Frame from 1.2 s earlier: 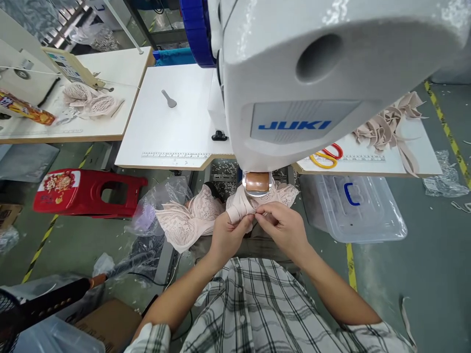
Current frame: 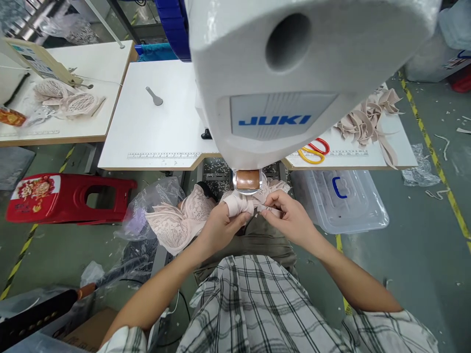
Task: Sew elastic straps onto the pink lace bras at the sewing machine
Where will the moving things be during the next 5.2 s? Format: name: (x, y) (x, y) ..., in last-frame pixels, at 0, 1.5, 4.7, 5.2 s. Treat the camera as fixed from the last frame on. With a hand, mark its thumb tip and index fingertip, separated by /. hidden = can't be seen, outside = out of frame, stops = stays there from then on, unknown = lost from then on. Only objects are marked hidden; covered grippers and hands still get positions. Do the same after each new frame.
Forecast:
pink lace bra with straps: (240, 205) (253, 216) (219, 194) (220, 193)
left hand: (249, 211)/(250, 214) (199, 217)/(228, 190) (246, 200)/(242, 188) (245, 199)/(243, 180)

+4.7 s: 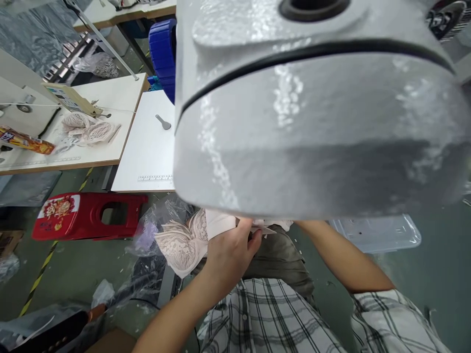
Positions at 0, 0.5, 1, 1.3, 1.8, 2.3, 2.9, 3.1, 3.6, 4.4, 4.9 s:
pink lace bra with straps: (224, 223) (226, 222) (233, 218) (262, 243) (270, 259) (260, 247) (255, 244) (260, 244) (251, 244) (241, 244) (238, 242)
red and yellow scissors: (323, 172) (323, 172) (323, 172) (323, 172) (323, 172) (323, 172) (323, 169) (319, 177) (286, 261) (275, 260) (264, 254)
left hand: (253, 229)/(248, 215) (252, 229)/(249, 208) (259, 232)/(235, 199) (300, 291)/(283, 248) (268, 249)/(259, 263) (261, 244)/(259, 260) (254, 232)/(248, 245) (257, 235)/(252, 248) (251, 233)/(250, 245) (238, 233)/(238, 242) (238, 231)/(235, 245)

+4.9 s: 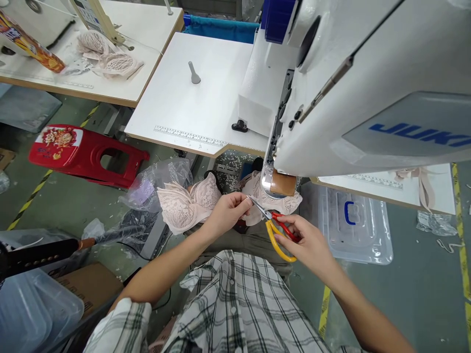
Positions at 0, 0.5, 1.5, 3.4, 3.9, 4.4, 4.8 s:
pink lace bra with straps: (252, 210) (256, 210) (276, 223) (253, 186) (256, 187) (255, 185) (265, 185)
red and yellow scissors: (274, 227) (327, 204) (355, 170) stops
left hand: (257, 199)/(248, 212) (258, 198)/(248, 210) (275, 288)/(278, 212) (268, 207)/(279, 184) (265, 207)/(274, 181) (270, 208)/(280, 183) (273, 209)/(288, 183)
right hand: (274, 233)/(274, 221) (323, 204)/(325, 197) (304, 207)/(289, 211) unknown

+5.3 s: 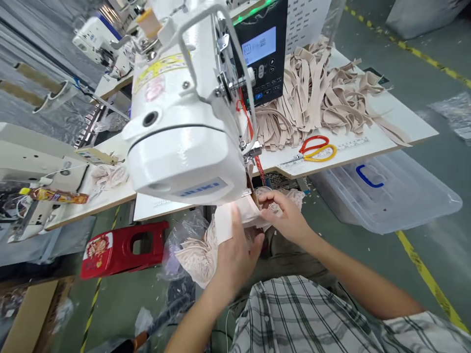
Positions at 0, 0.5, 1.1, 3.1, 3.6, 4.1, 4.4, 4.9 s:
pink lace bra with straps: (237, 214) (275, 233) (271, 251) (261, 215) hidden hidden hidden hidden
stack of pink lace bras: (291, 201) (291, 201) (291, 201) (262, 213) (264, 209) (256, 212) (254, 213) (249, 213)
left hand: (260, 235)/(235, 207) (302, 280)/(284, 239) (264, 251)/(264, 257) unknown
right hand: (258, 210)/(258, 203) (283, 224)/(283, 233) (278, 246)/(281, 252) (260, 203)/(265, 195) unknown

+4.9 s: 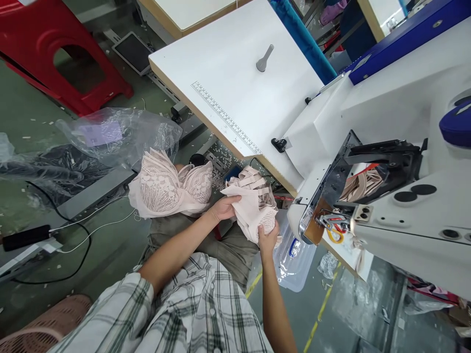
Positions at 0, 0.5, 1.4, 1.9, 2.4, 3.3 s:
stack of pink lace bras: (252, 205) (253, 205) (252, 209) (263, 217) (263, 217) hidden
pink lace bra: (173, 186) (173, 186) (173, 186) (201, 211) (282, 304) (278, 271)
left hand: (243, 199)/(249, 193) (244, 204)/(248, 197) (214, 200)/(212, 197) (191, 231)/(173, 250) (328, 283)/(300, 271) (344, 279)/(325, 281)
right hand: (260, 224)/(273, 218) (259, 223)/(273, 218) (256, 218)/(270, 214) (229, 243)/(241, 215) unknown

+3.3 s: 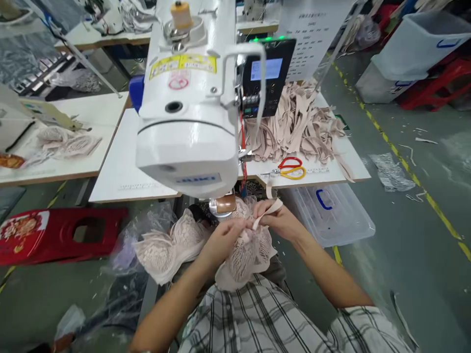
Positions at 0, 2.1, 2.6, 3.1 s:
pink lace bra: (247, 250) (229, 238) (230, 237) (233, 231)
left hand: (249, 222)/(254, 231) (221, 207)/(229, 216) (222, 206)/(231, 214) (217, 212)/(225, 208)

